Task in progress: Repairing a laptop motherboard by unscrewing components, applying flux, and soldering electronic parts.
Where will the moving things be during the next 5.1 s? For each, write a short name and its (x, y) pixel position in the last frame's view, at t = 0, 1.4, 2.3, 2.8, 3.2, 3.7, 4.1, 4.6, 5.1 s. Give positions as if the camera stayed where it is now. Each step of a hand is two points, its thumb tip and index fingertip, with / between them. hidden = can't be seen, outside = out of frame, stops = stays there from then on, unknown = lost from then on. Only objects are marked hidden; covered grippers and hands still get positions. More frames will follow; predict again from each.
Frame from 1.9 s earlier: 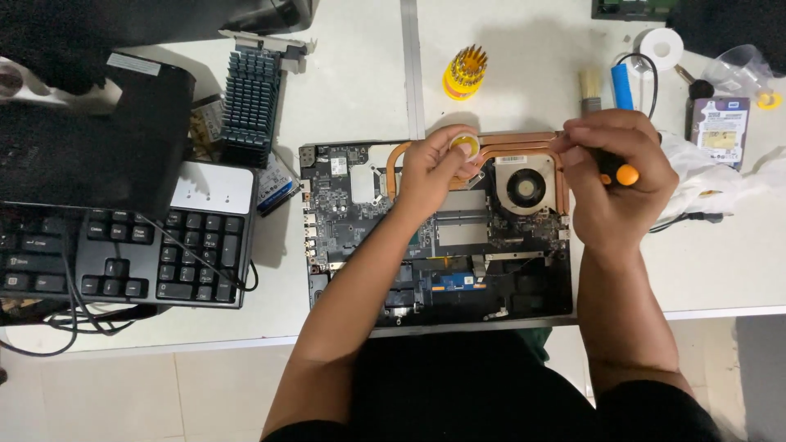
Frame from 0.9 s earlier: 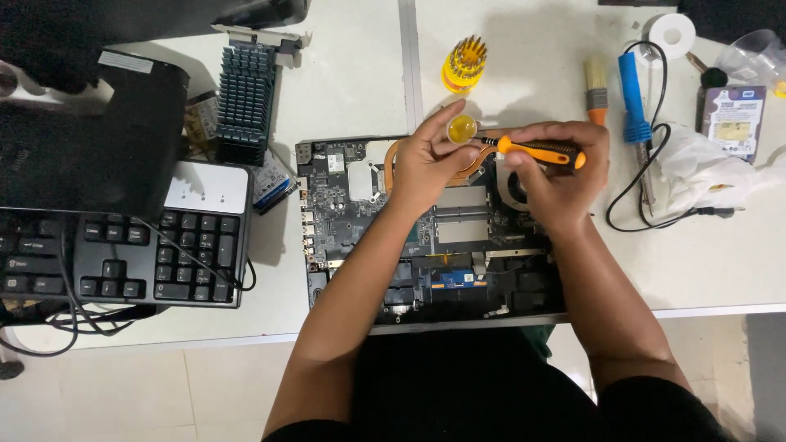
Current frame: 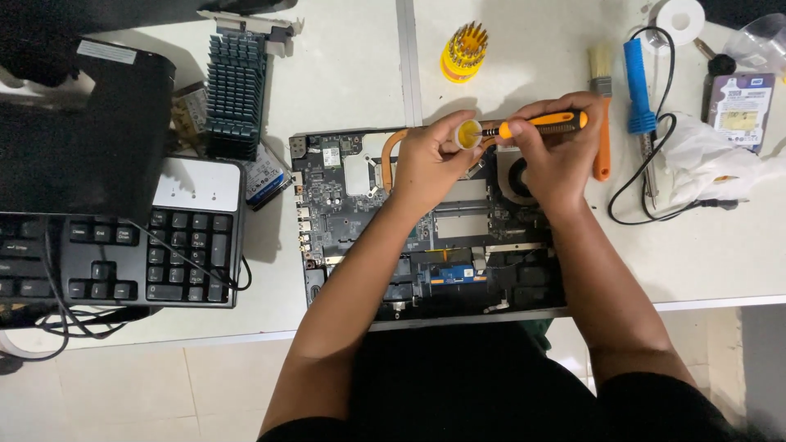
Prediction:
small jar of yellow flux: (468, 134) (466, 137) (473, 141) (471, 141) (472, 141) (484, 138) (480, 138) (485, 136) (478, 134)
orange and black screwdriver: (538, 124) (521, 141) (534, 114) (542, 117) (549, 114) (634, 112) (632, 128) stops
left hand: (476, 150)/(474, 116) (474, 153)/(474, 119) (478, 158)/(480, 123) (473, 158)/(476, 125) (481, 160)/(476, 123) (492, 156)/(490, 114) (485, 155)/(488, 111) (496, 154)/(491, 114) (484, 151)/(487, 109)
right hand: (511, 119)/(552, 109) (484, 142)/(526, 132) (526, 101)/(547, 98) (538, 94)/(553, 101) (543, 95)/(563, 101) (615, 96)/(649, 94) (613, 115)/(651, 111) (621, 117)/(658, 109) (609, 114)/(654, 108)

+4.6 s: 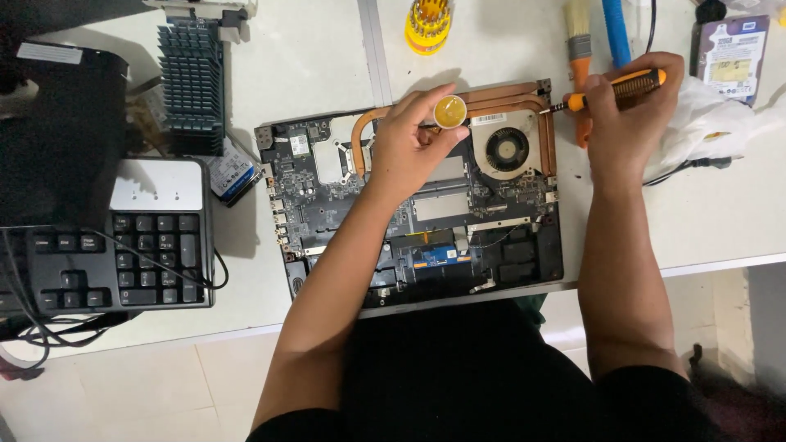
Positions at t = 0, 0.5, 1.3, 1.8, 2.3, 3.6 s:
small jar of yellow flux: (450, 112) (445, 111) (507, 50) (442, 90) stops
orange and black screwdriver: (609, 91) (607, 88) (507, 139) stops
blue soldering iron: (618, 37) (618, 37) (629, 63) (639, 64) (439, 167) hidden
left hand: (464, 130)/(455, 87) (453, 128)/(451, 82) (518, 61)/(499, 32) (488, 140)/(484, 89) (423, 155)/(421, 83) (397, 195)/(378, 129)
right hand: (595, 78)/(632, 67) (583, 77)/(629, 66) (609, 83)/(626, 63) (647, 57)/(651, 55) (530, 146)/(553, 95) outside

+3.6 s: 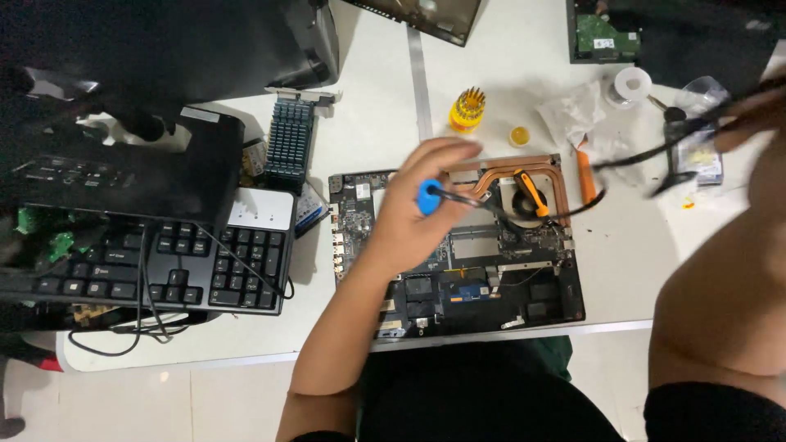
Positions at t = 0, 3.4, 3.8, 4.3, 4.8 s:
blue soldering iron: (430, 196) (260, 281) (264, 281) (275, 275) (283, 267)
dark laptop bottom cover: (424, 15) (424, 15) (424, 15) (424, 15) (481, 48)
black plastic laptop frame: hidden (567, 48) (567, 48) (577, 55) (541, 84)
left hand: (473, 204)/(468, 155) (284, 251)/(300, 245) (286, 252)/(304, 245) (293, 251)/(307, 246) (309, 235)/(324, 228)
right hand: (765, 57)/(667, 89) (635, 13)/outside (501, 112)/(502, 59) (602, 77)/(610, 66) outside

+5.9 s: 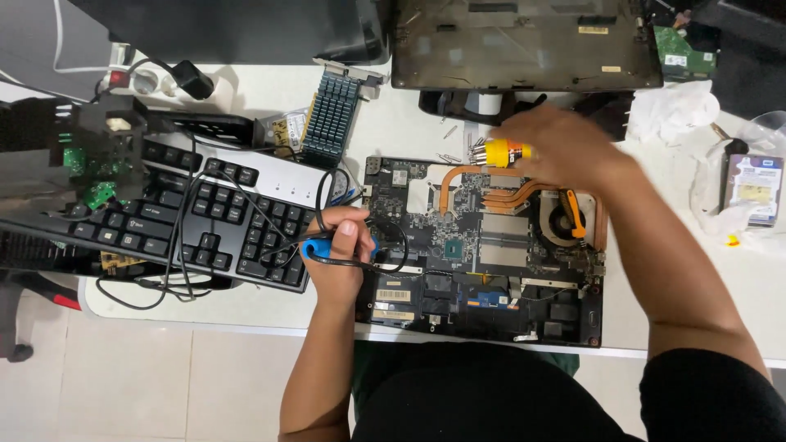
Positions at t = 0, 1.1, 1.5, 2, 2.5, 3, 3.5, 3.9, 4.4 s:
blue soldering iron: (323, 248) (336, 244) (342, 251) (343, 240) (342, 240) (364, 241) stops
yellow screwdriver bit holder: (504, 152) (526, 152) (520, 165) (536, 146) stops
left hand: (354, 218)/(367, 215) (370, 216)/(383, 213) (380, 223)/(393, 220) (381, 214)/(396, 211) (374, 215)/(389, 211) (362, 213)/(368, 205) (357, 216)/(364, 209) stops
right hand: (513, 167)/(494, 138) (519, 177)/(519, 139) (519, 190)/(515, 149) (534, 171)/(539, 117) (503, 122)/(512, 140) (394, 113)/(374, 93) (368, 105)/(373, 92) (376, 108)/(361, 91) (395, 120)/(392, 124)

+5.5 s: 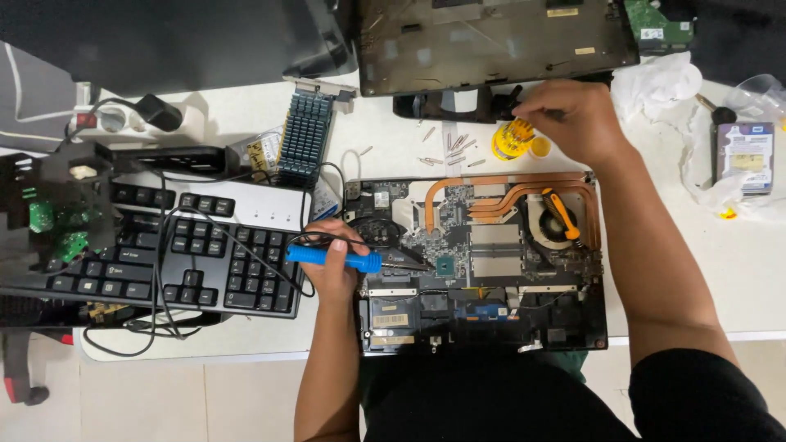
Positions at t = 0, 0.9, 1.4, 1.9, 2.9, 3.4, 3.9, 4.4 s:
blue soldering iron: (346, 259) (352, 243) (349, 240) (349, 236) stops
small metal screwdriver bit: (365, 151) (437, 108) (486, 80) (532, 117) (516, 127) hidden hidden hidden
left hand: (342, 238)/(340, 226) (369, 226)/(369, 206) (365, 224)/(368, 206) (361, 222)/(364, 205) (361, 223)/(364, 206) (360, 221)/(364, 204) stops
right hand: (523, 112)/(516, 111) (372, 150)/(370, 152) (502, 91)/(479, 77) (532, 112)/(523, 119) (524, 125)/(514, 126) (514, 116)/(505, 110) (469, 158)/(470, 170) (550, 128)/(549, 121)

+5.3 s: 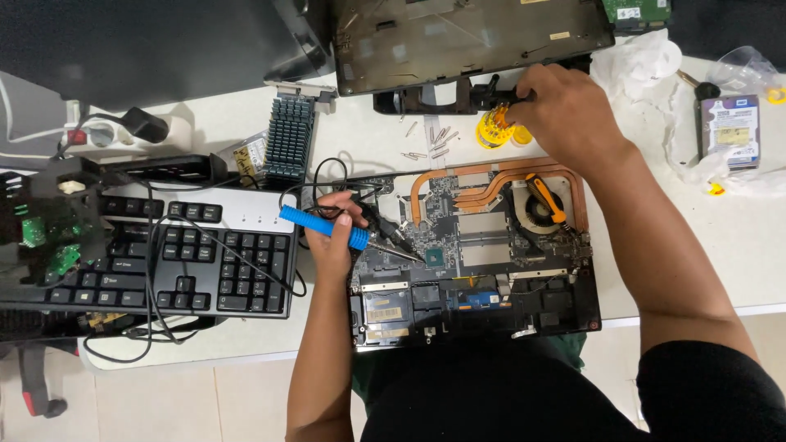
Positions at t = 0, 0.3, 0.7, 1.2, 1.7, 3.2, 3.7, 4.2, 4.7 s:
right hand: (522, 116)/(512, 112) (480, 133)/(473, 135) (438, 138)/(445, 151) (534, 114)/(526, 95) (528, 113)/(521, 105) (504, 132)/(499, 137) (514, 129)/(503, 139) (433, 150)/(434, 157) (464, 122)/(441, 125)

